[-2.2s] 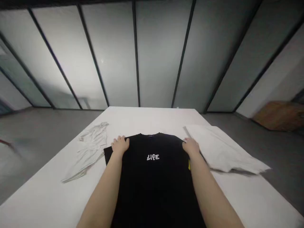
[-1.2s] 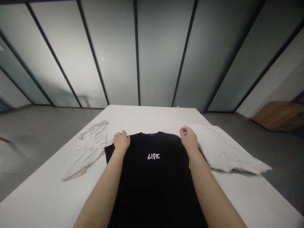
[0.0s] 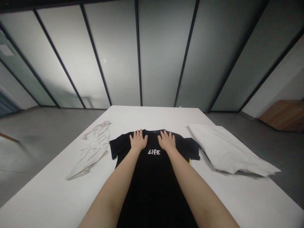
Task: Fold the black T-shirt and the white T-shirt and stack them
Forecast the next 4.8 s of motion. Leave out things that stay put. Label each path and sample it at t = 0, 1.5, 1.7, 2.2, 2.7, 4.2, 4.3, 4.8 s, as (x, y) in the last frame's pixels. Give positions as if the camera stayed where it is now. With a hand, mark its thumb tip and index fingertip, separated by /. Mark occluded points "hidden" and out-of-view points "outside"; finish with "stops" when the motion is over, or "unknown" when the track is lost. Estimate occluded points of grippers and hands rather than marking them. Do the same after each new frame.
left hand: (146, 135)/(140, 130) (134, 138)/(131, 133) (128, 137)/(126, 135) (114, 139)/(112, 140) (123, 134)/(120, 132) (125, 149)/(124, 144) (125, 148)/(125, 144) (123, 157)/(121, 152)
right hand: (158, 136)/(161, 131) (172, 137)/(174, 132) (176, 138)/(176, 134) (150, 153)/(155, 145) (150, 153)/(154, 144) (142, 138)/(142, 137) (143, 138)/(142, 136) (126, 145)/(127, 137)

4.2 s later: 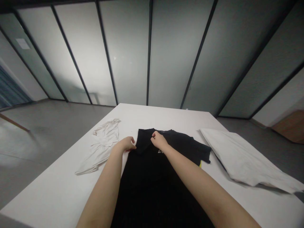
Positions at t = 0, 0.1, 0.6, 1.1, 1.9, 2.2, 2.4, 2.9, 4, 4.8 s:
black T-shirt: (161, 172) (161, 172) (160, 172) (159, 170) (164, 171) (162, 169) (161, 167) (161, 165) (160, 165) (164, 166)
left hand: (135, 149)/(134, 143) (135, 147)/(134, 143) (133, 156)/(131, 151) (138, 137)/(140, 137) (153, 143)/(147, 136) (150, 139)/(145, 133) (149, 137)/(144, 131) (149, 137)/(144, 131) (167, 149)/(164, 141) (168, 149)/(165, 141)
right hand: (153, 138)/(152, 137) (153, 139)/(152, 137) (136, 144)/(137, 136) (143, 136)/(140, 132) (165, 148)/(171, 141) unknown

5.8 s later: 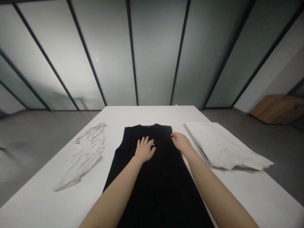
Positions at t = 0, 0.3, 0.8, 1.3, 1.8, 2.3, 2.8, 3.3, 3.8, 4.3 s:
black T-shirt: (150, 166) (149, 165) (150, 164) (150, 165) (150, 165) (150, 165) (150, 165) (150, 166) (150, 161) (150, 151)
left hand: (155, 148)/(153, 140) (155, 148)/(153, 140) (155, 148)/(153, 140) (155, 148)/(153, 139) (155, 148)/(153, 139) (155, 148)/(153, 139) (153, 157)/(151, 146) (136, 164)/(130, 151) (140, 151)/(135, 142) (140, 138)/(135, 132)
right hand: (173, 138)/(170, 136) (161, 143)/(161, 135) (163, 131)/(163, 127) (161, 133)/(163, 129) (160, 132)/(164, 127) (159, 134)/(162, 129) (160, 151)/(160, 142) (162, 162)/(165, 149) (160, 147)/(164, 139) (161, 136)/(162, 130)

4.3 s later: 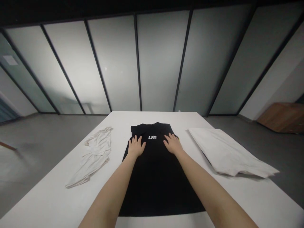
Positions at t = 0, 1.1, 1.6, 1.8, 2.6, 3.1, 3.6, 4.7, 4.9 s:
black T-shirt: (154, 155) (156, 156) (156, 155) (158, 160) (156, 146) (157, 150) (157, 151) (158, 154) (158, 154)
left hand: (144, 142)/(140, 136) (149, 151)/(144, 143) (145, 148)/(143, 143) (144, 165)/(142, 155) (145, 142)/(141, 136) (142, 149)/(142, 147) (133, 169)/(133, 160) (159, 185)/(156, 164) (154, 203)/(151, 163)
right hand: (164, 140)/(165, 135) (162, 154)/(165, 145) (166, 155)/(168, 146) (172, 169)/(174, 157) (164, 142)/(168, 137) (175, 148)/(178, 142) (185, 170)/(187, 159) (171, 181)/(166, 172) (167, 200)/(164, 186)

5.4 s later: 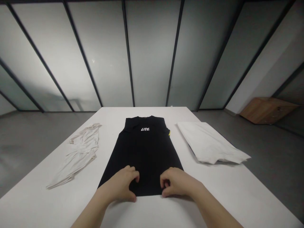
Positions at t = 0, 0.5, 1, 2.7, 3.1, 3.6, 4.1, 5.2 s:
black T-shirt: (145, 149) (145, 151) (147, 157) (143, 167) (142, 166) (139, 166) stops
left hand: (135, 199)/(138, 184) (129, 203)/(133, 200) (162, 164)/(160, 164) (172, 140)/(167, 136) (168, 133)/(164, 133) (150, 131)/(147, 133) (145, 133)/(146, 130) (149, 149)/(147, 138)
right hand: (164, 197)/(162, 190) (166, 203)/(163, 199) (163, 179)/(164, 184) (176, 175)/(176, 175) (179, 191)/(166, 174) (170, 218)/(150, 187) (161, 222)/(140, 205) (153, 206)/(140, 203)

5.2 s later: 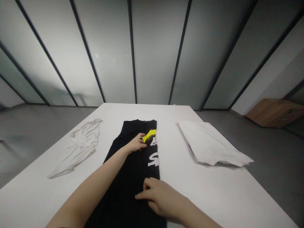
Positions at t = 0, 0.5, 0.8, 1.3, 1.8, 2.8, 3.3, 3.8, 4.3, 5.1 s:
black T-shirt: (135, 161) (134, 161) (134, 162) (134, 162) (134, 162) (133, 162) (133, 161) (131, 164) (130, 172) (130, 172)
left hand: (147, 146)/(146, 136) (145, 135)/(146, 130) (145, 146)/(149, 135) (144, 145)/(145, 140) (141, 143)/(145, 139) (145, 148)/(145, 140) (145, 146)/(146, 139) (156, 170)/(154, 155) (156, 188)/(152, 165) (155, 196)/(153, 168)
right hand: (148, 203)/(134, 199) (143, 213)/(139, 215) (144, 213)/(140, 215) (141, 225)/(135, 214) (143, 223)/(137, 224) outside/(124, 206) (138, 223)/(131, 186) (155, 168)/(148, 173) (144, 155)/(143, 146) (151, 131)/(154, 126)

